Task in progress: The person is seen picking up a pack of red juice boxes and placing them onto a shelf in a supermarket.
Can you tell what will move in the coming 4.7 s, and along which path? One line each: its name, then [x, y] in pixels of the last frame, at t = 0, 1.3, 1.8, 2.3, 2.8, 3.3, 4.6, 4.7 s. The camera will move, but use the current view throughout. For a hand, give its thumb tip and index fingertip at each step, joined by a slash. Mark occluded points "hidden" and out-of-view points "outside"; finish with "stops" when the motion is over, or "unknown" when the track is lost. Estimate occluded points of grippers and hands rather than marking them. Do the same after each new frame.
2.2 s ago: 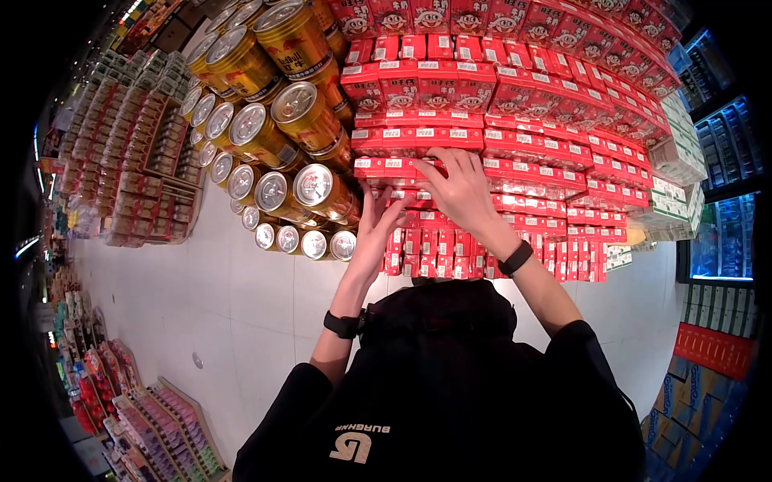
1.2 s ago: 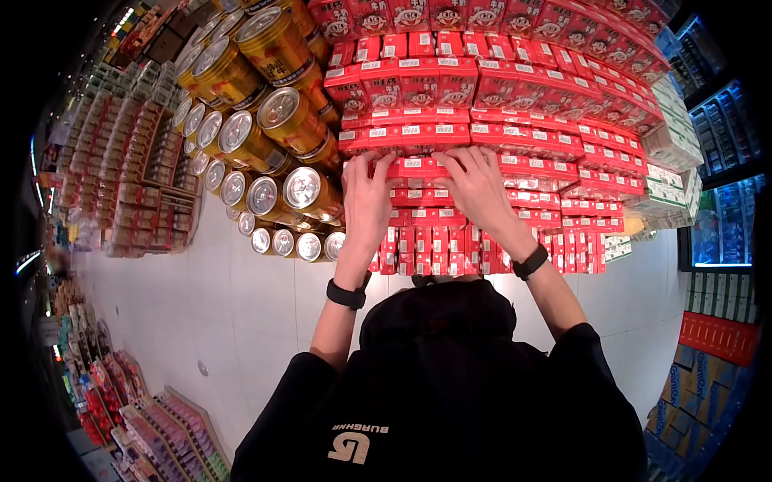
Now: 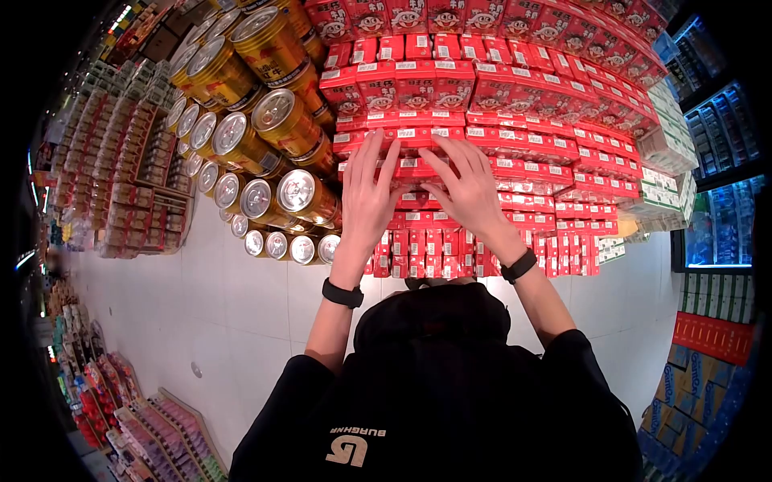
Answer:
left hand: [403, 186]/[399, 141] [410, 186]/[408, 130] [414, 186]/[408, 129] [465, 187]/[448, 128] [503, 182]/[479, 123] [577, 195]/[566, 136] stops
right hand: [431, 183]/[426, 150] [425, 188]/[423, 128] [464, 184]/[474, 127] [520, 188]/[525, 136] [564, 188]/[576, 141] [598, 195]/[614, 146] stops

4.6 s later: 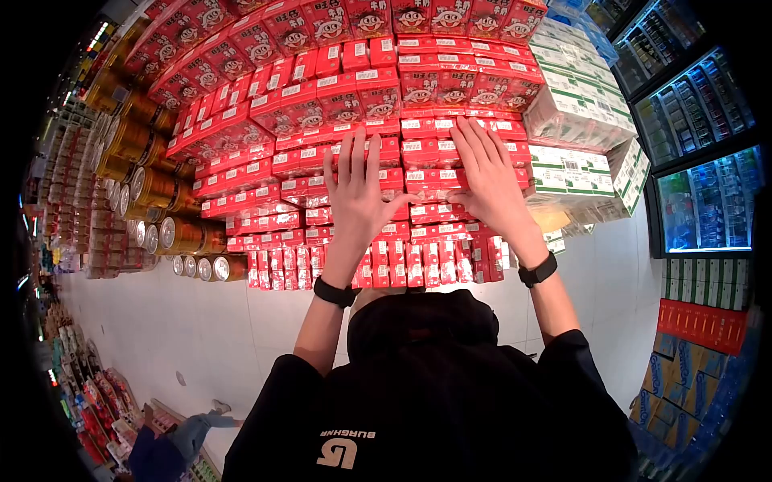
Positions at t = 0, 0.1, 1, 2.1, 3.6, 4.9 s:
left hand: [415, 197]/[377, 137] [408, 197]/[375, 139] [399, 198]/[386, 135] [245, 219]/[216, 177] [271, 278]/[259, 249] [245, 347]/[258, 336]
right hand: [457, 195]/[457, 129] [457, 197]/[454, 129] [419, 197]/[413, 133] [412, 197]/[404, 134] [302, 289]/[305, 258] [299, 373]/[307, 373]

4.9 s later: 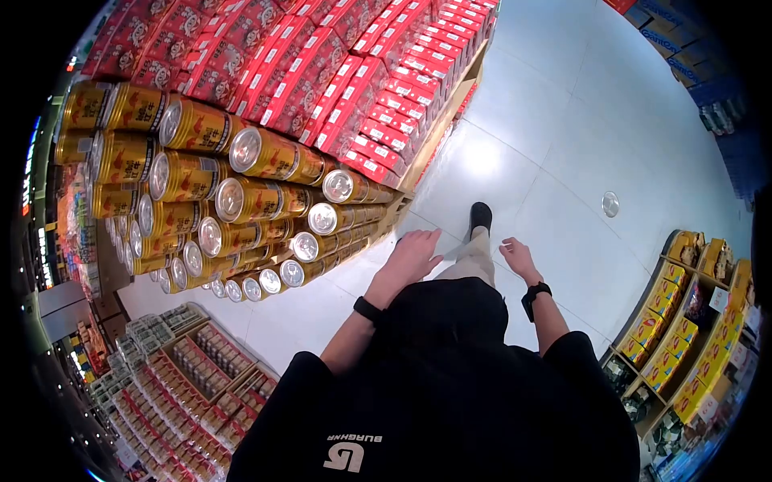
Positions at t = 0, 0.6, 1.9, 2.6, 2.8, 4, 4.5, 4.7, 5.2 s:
left hand: [440, 257]/[438, 231] [339, 296]/[338, 296] [266, 295]/[267, 289] [218, 317]/[219, 312] [205, 315]/[205, 310] [165, 268]/[167, 264] [166, 283]/[168, 278] [164, 284]/[166, 279] [157, 282]/[158, 277]
right hand: [500, 247]/[504, 242] [460, 348]/[467, 345] [335, 379]/[344, 377] [285, 375]/[292, 375] [267, 380]/[275, 380] [201, 325]/[208, 325] [196, 337]/[202, 337] [196, 339]/[202, 340] [194, 333]/[199, 334]

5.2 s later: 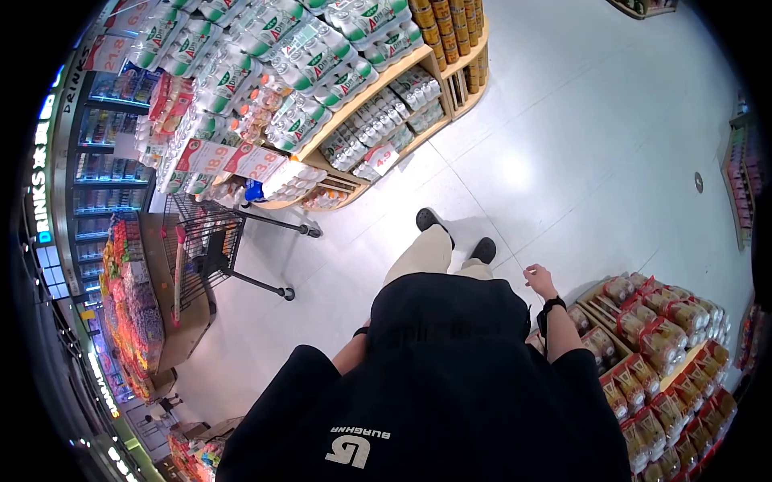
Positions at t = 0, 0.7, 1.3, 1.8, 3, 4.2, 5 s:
left hand: [395, 308]/[389, 308] [354, 317]/[353, 317] [266, 200]/[280, 197] [232, 137]/[262, 144] [235, 120]/[252, 126] stops
right hand: [523, 271]/[527, 269] [477, 255]/[484, 253] [338, 138]/[346, 141] [286, 80]/[284, 99] [256, 87]/[272, 102] [257, 88]/[276, 102] [260, 88]/[279, 101]

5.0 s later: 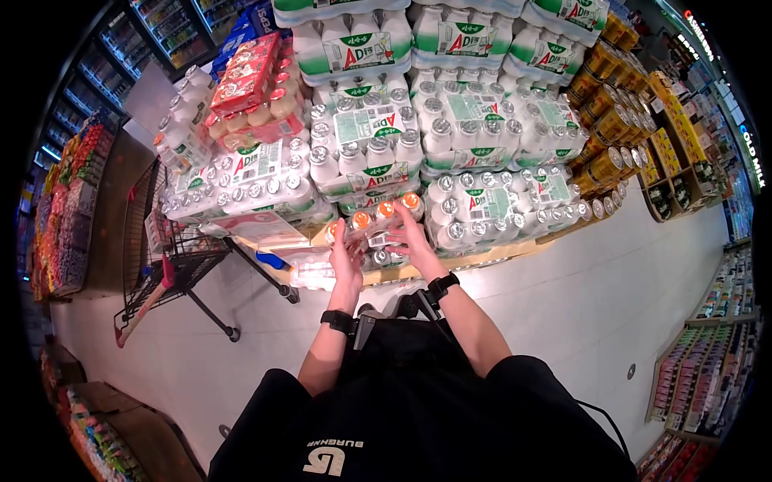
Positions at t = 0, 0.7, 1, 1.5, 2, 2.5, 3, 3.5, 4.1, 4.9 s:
four-pack of orange-capped drink bottles: [375, 224] [375, 225] [375, 225] [375, 225] [382, 228] [373, 233] [383, 244] [375, 284] [378, 243] [446, 257]
left hand: [342, 222]/[345, 225] [340, 224]/[346, 225] [340, 224]/[346, 225] [341, 224]/[348, 226] [351, 231]/[350, 230] [369, 246]/[329, 237] [388, 260]/[374, 240] [351, 261]/[369, 254] [362, 255]/[345, 232] [455, 309]/[431, 241]
right hand: [397, 205]/[393, 220] [398, 205]/[396, 217] [397, 206]/[395, 219] [398, 207]/[394, 221] [399, 246]/[402, 216] [385, 240]/[373, 217] [392, 269]/[407, 223] [431, 279]/[423, 256] [441, 262]/[426, 247] [450, 243]/[413, 242]

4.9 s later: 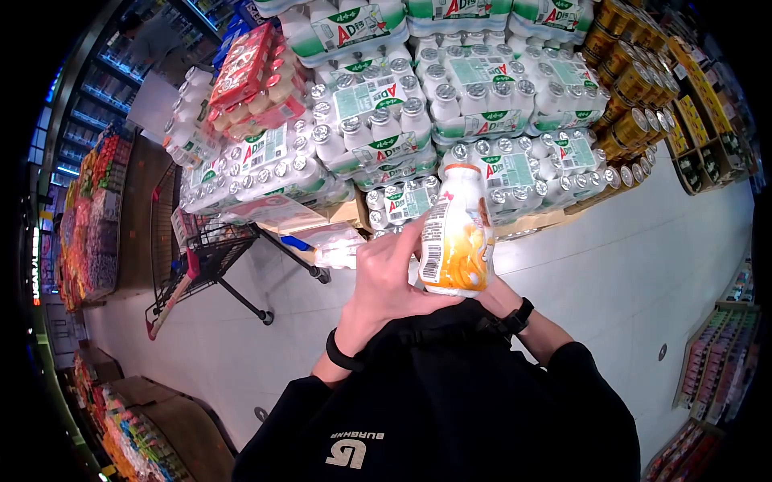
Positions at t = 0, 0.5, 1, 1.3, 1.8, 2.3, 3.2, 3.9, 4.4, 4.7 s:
four-pack of orange-capped drink bottles: [458, 229] [425, 240] [428, 254] [426, 261] [433, 255] [419, 249] [274, 253] [249, 253] [270, 229] [283, 236]
left hand: [464, 285]/[432, 212] [379, 243]/[381, 226] [368, 228]/[393, 229] [399, 236]/[438, 242] [413, 235]/[452, 245] [356, 227]/[378, 226] [251, 240]/[243, 214] [231, 230]/[216, 209] [243, 248]/[238, 203] [243, 222]/[264, 216]
right hand: [466, 214]/[428, 215] [482, 223]/[463, 221] [473, 264]/[471, 222] [472, 304]/[478, 219] [479, 300]/[496, 223] [492, 260]/[485, 243] [317, 275]/[322, 259] [308, 274]/[289, 269] [301, 259]/[332, 210] [309, 247]/[357, 204]

